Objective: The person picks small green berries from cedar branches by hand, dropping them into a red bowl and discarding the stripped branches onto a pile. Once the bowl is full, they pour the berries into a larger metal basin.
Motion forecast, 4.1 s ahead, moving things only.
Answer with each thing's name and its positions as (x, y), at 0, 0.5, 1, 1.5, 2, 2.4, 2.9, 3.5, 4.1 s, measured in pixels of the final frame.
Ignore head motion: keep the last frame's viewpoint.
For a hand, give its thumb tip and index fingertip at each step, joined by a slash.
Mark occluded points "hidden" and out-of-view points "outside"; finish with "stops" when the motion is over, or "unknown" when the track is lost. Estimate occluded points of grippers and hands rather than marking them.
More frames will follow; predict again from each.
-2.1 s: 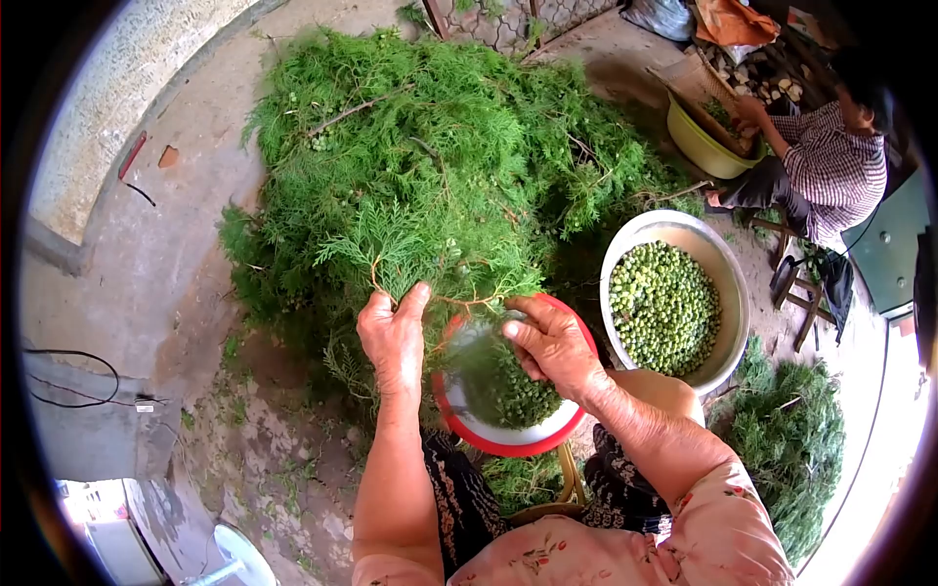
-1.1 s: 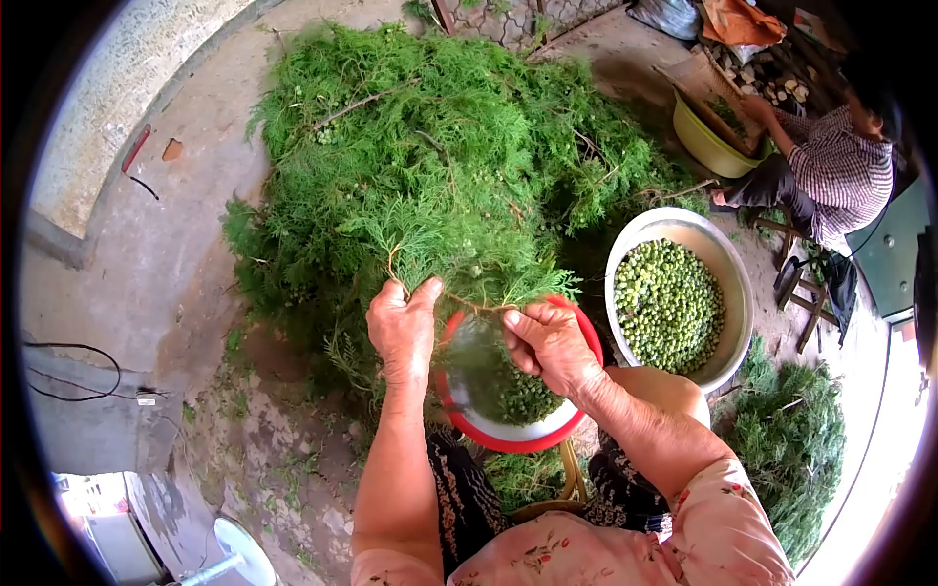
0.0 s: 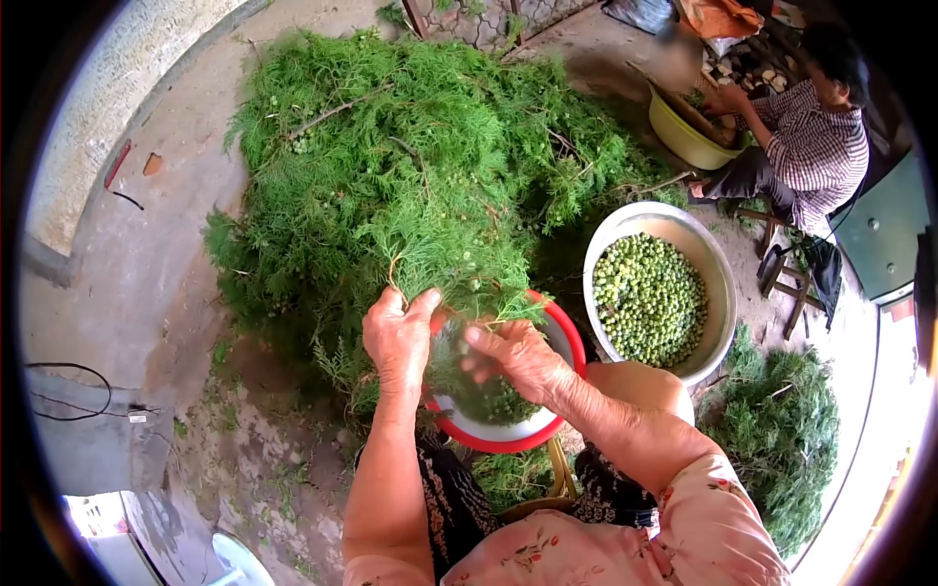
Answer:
green cedar branch with berries: (432, 281) (441, 287) (438, 288) (425, 287) (478, 284) (490, 290) (494, 289) (495, 286) (480, 290)
left hand: (428, 296)/(414, 298) (430, 288)/(418, 289) (407, 274)/(395, 269) (367, 267)/(353, 266) (456, 285)/(443, 272) (484, 298)/(476, 281) (489, 300)/(474, 286) (488, 283)/(465, 287) (455, 268)/(463, 294)
right hand: (470, 329)/(463, 335) (468, 333)/(459, 336) (463, 352)/(451, 352) (481, 388)/(485, 382) (495, 317)/(493, 295) (500, 316)/(502, 299) (491, 330)/(484, 316) (502, 321)/(503, 306) (499, 331)/(514, 302)

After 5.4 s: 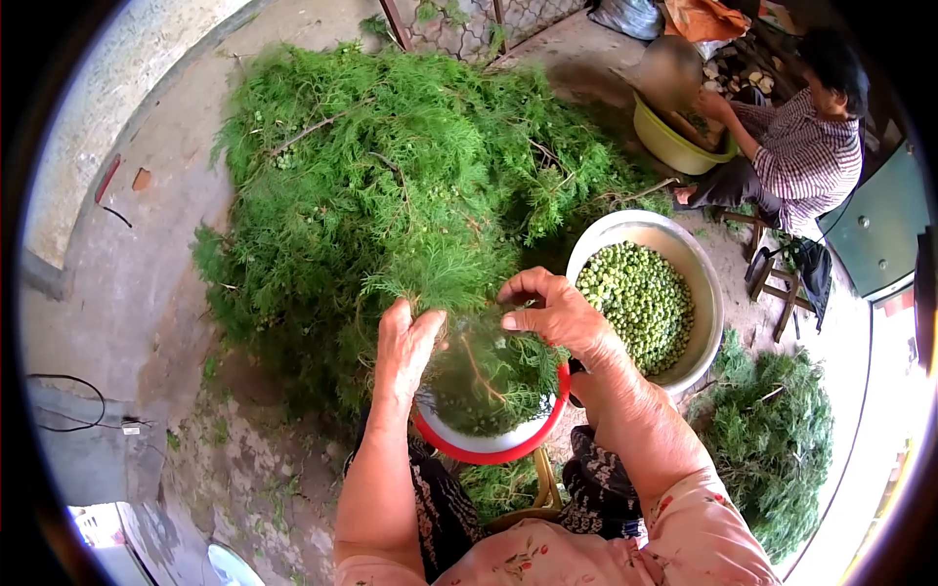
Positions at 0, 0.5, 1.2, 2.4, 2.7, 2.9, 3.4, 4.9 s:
green cedar branch with berries: (451, 311) (440, 308) (479, 296) (395, 310) (384, 363) (374, 390) (363, 383) (410, 387)
left hand: (438, 313)/(438, 304) (424, 305)/(421, 292) (451, 301)/(473, 306) (423, 337)/(412, 331) (415, 397)/(402, 392) (405, 416)/(394, 398) (385, 399)/(381, 382) (397, 392)/(396, 378)
right hand: (504, 328)/(500, 292) (483, 349)/(472, 322) (486, 321)/(487, 299) (491, 355)/(482, 321) (454, 421)/(449, 376) (434, 451)/(440, 420) (427, 438)/(441, 434) (528, 403)/(523, 389)

